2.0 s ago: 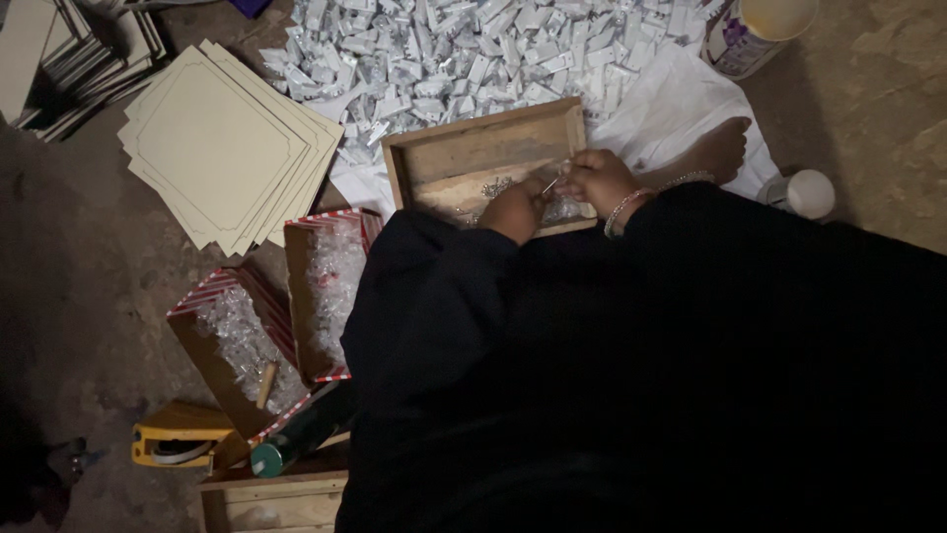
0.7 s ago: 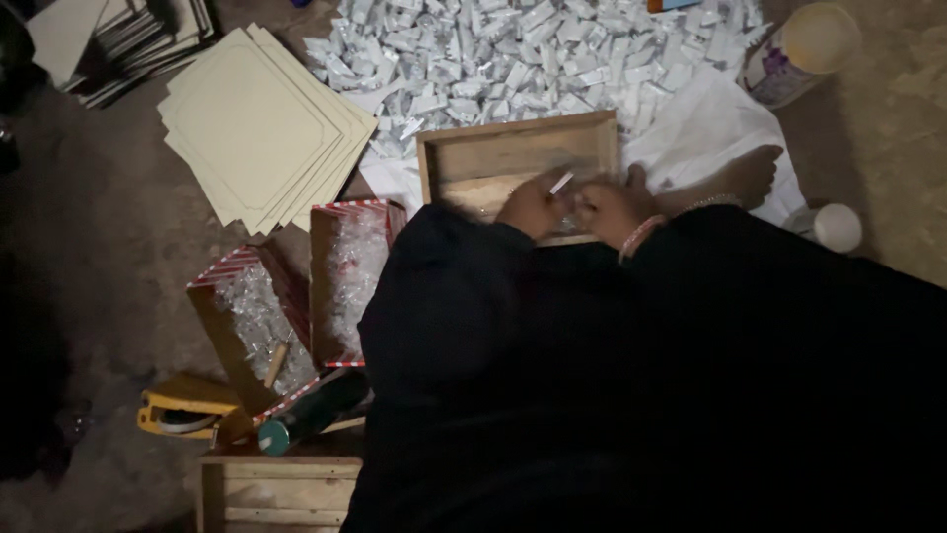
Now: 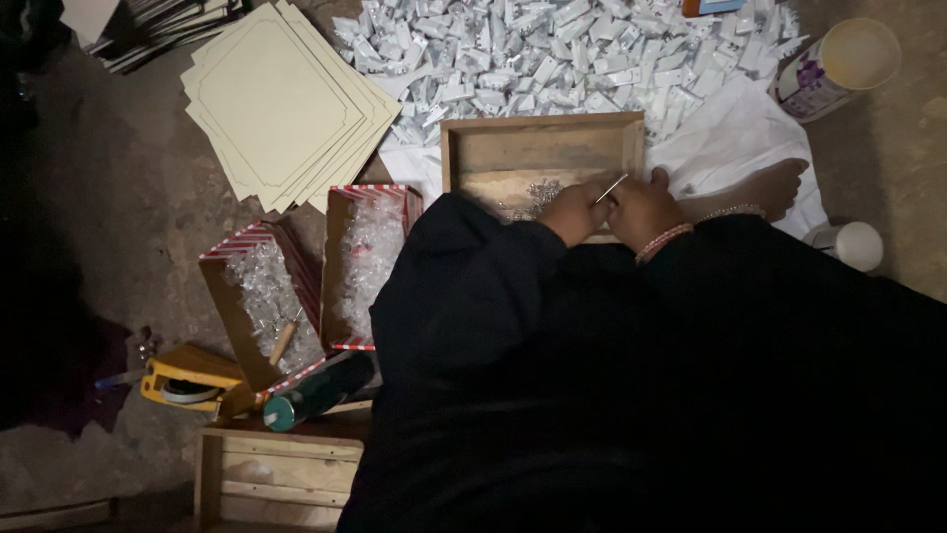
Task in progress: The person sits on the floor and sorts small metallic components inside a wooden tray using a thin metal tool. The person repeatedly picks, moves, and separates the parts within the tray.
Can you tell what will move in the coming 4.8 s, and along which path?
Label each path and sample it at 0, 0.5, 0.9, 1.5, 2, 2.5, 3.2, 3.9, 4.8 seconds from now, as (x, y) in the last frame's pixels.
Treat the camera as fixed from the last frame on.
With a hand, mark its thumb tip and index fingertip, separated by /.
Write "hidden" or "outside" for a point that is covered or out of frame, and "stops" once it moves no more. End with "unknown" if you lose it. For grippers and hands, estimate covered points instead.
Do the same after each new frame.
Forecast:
thin metal tool: (610, 190) (588, 173) (571, 161) (589, 167) (599, 173) (599, 177) (594, 174) (589, 164) (507, 155)
left hand: (607, 208)/(613, 197) (633, 236)/(626, 238) (584, 182)/(587, 171) (600, 193)/(593, 189) (594, 196)/(600, 167) (593, 203)/(600, 173) (591, 196)/(598, 167) (589, 189)/(594, 159) (513, 174)/(516, 178)
right hand: (614, 204)/(611, 200) (620, 207)/(627, 211) (610, 184)/(616, 177) (606, 189)/(603, 187) (609, 189)/(602, 194) (605, 193)/(600, 190) (602, 198)/(596, 190) (600, 189)/(593, 182) (582, 252)/(599, 251)

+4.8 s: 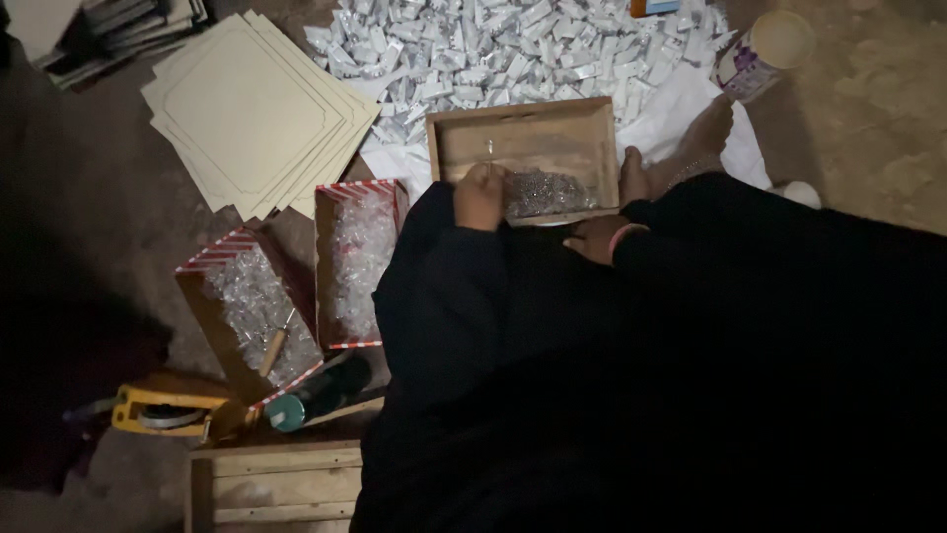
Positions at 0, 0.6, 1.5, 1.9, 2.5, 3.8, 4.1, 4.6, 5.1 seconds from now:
left hand: (497, 169)/(499, 174) (498, 181)/(494, 184) (521, 217)/(518, 215) (525, 249)/(522, 247) (557, 305)/(554, 305) (555, 326)/(552, 322) (556, 328)/(559, 319) (548, 328)/(548, 327) (560, 309)/(561, 307)
right hand: (564, 242)/(578, 241) (581, 267)/(589, 258) (600, 282)/(599, 276) (603, 268)/(597, 262) (621, 253)/(627, 249) (563, 243)/(559, 235) (549, 294)/(545, 289) (558, 271)/(553, 261) (564, 238)/(561, 235)

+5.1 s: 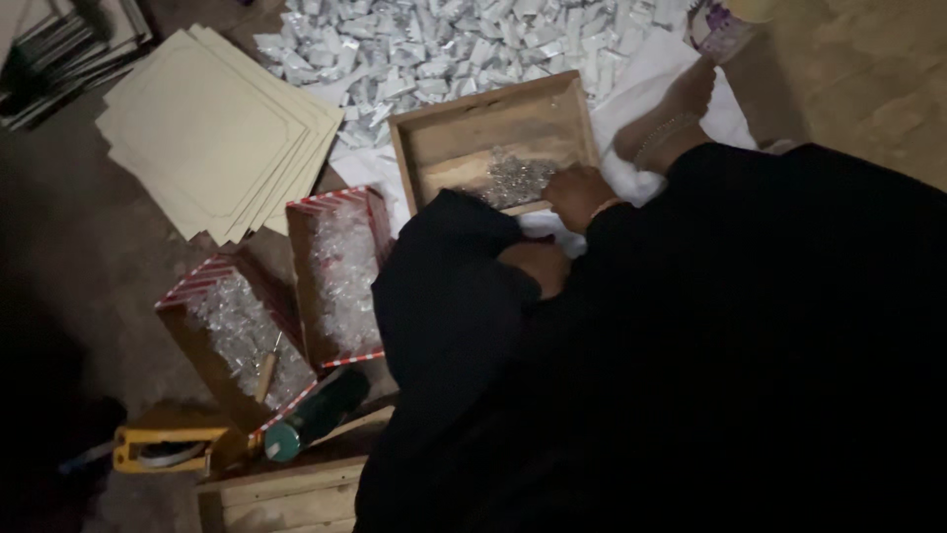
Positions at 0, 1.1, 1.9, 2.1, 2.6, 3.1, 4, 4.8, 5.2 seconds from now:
wooden tray with small metal parts: (494, 150) (610, 88) (562, 77) (562, 77) (562, 77) (573, 79) (572, 109) (579, 154) (581, 147)
thin metal tool: hidden (550, 266) (554, 260) (552, 260) (552, 257) (558, 258) (569, 223) (386, 258) (313, 271)
left hand: (559, 273)/(560, 271) (547, 263)/(542, 265) (547, 267)/(543, 267) (543, 265)/(544, 266) (543, 263)/(541, 261) (551, 270)/(545, 268) (557, 228)/(554, 222) (368, 206)/(377, 209) (323, 271)/(317, 277)
right hand: (556, 202)/(553, 198) (671, 148)/(663, 143) (644, 124)/(647, 117) (625, 168)/(623, 148) (626, 172)/(624, 175) (629, 122)/(622, 112) (624, 165)/(611, 163) (599, 214)/(594, 206) (594, 216)/(595, 200)

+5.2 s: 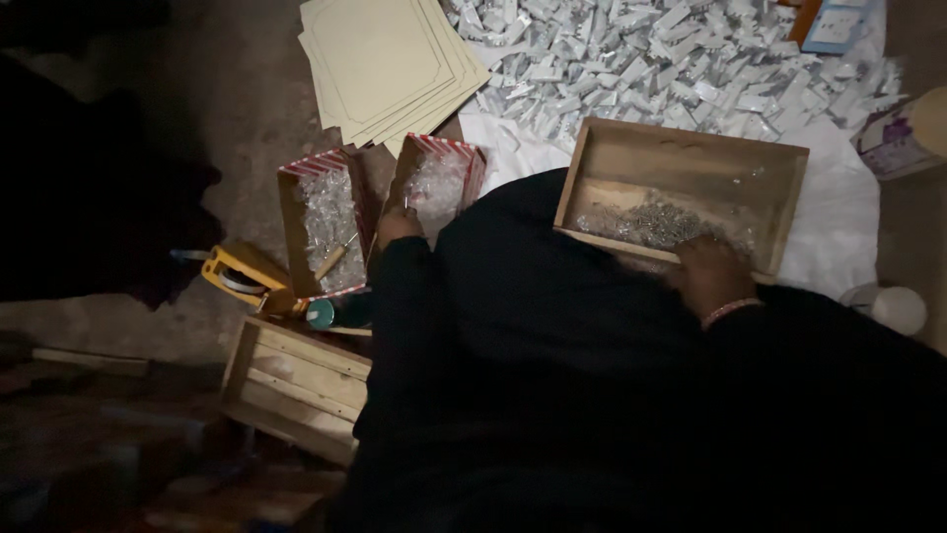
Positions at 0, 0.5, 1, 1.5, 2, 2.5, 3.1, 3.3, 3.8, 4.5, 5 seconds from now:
thin metal tool: (405, 204) hidden hidden hidden hidden (647, 205) (670, 213) (678, 216) (704, 225) hidden hidden
clear plastic packet: hidden hidden hidden hidden (683, 218) (673, 220) (699, 218) (698, 218) (714, 231) (705, 226) (702, 217)
left hand: (413, 207)/(406, 210) (439, 186)/(433, 185) (572, 196)/(557, 195) (647, 195)/(641, 195) (647, 201)/(649, 205) (658, 213)/(651, 219) (681, 227)/(680, 221) (691, 226)/(692, 217) (680, 240)/(691, 226) (682, 239)/(676, 233) (675, 216)/(668, 210)
right hand: (665, 272)/(676, 258) (667, 268)/(662, 251) (662, 273)/(656, 251) (656, 274)/(641, 263) (658, 254)/(663, 236) (683, 228)/(674, 231) (684, 237)/(679, 231) (685, 236)/(676, 232) (717, 215)/(711, 217) (691, 228)/(694, 219) (683, 231)/(681, 234)

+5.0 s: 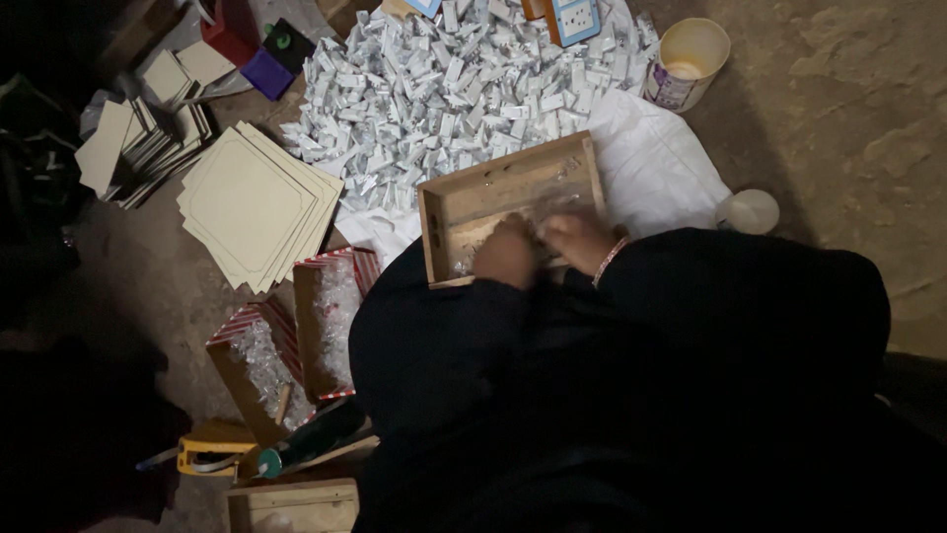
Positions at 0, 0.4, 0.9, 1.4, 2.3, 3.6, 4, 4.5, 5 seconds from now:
thin metal tool: hidden (535, 220) (523, 200) (516, 205) (506, 198) (535, 222) (537, 214) (541, 217) (547, 226)
clear plastic packet: (547, 216) (549, 217) (545, 216) (540, 221) (536, 205) (546, 232) (554, 222) (557, 224) (566, 222)
left hand: (522, 227)/(515, 224) (527, 238)/(530, 232) (526, 228)/(526, 228) (517, 220)/(511, 216) (504, 221)/(502, 212) (527, 239)/(518, 237) (541, 240)/(535, 239) (546, 243)/(545, 239) (541, 244)/(537, 229)
right hand: (541, 234)/(544, 236) (540, 244)/(549, 244) (545, 230)/(544, 232) (554, 228)/(560, 227) (553, 223)/(552, 209) (560, 242)/(557, 229) (556, 242)/(554, 230) (564, 237)/(558, 232) (570, 220)/(570, 222)

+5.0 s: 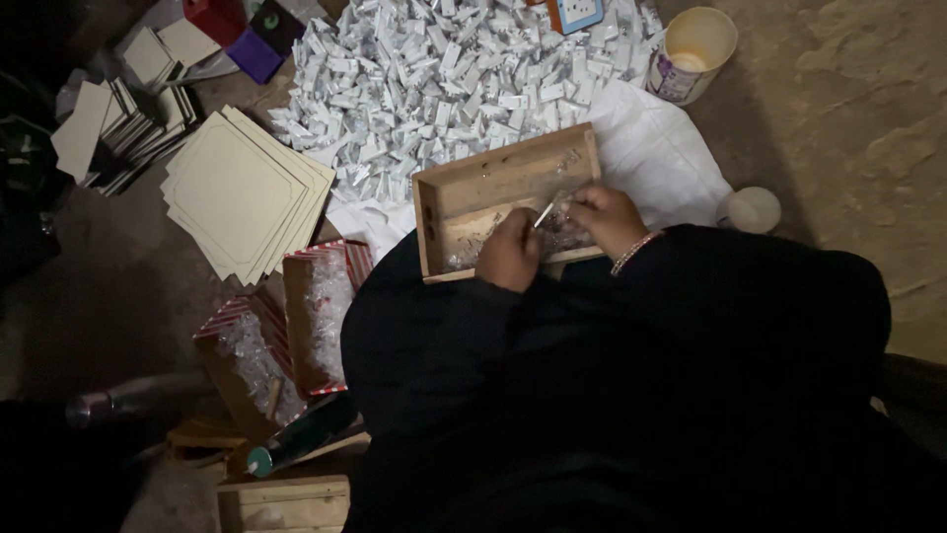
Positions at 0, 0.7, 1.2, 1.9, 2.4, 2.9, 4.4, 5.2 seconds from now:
thin metal tool: (543, 215) hidden hidden (541, 203) (542, 202) (494, 190) hidden hidden
left hand: (537, 233)/(533, 217) (542, 242)/(538, 236) (546, 227)/(534, 223) (537, 231)/(536, 228) (540, 223)/(538, 219) (490, 204)/(490, 208) (311, 282)/(315, 287) (559, 245)/(557, 241)
right hand: (565, 207)/(566, 209) (562, 218)/(557, 217) (554, 220)/(550, 221) (553, 235)/(556, 232) (554, 226)/(555, 225) (554, 230)/(559, 229) (566, 217)/(560, 203) (573, 216)/(566, 200)

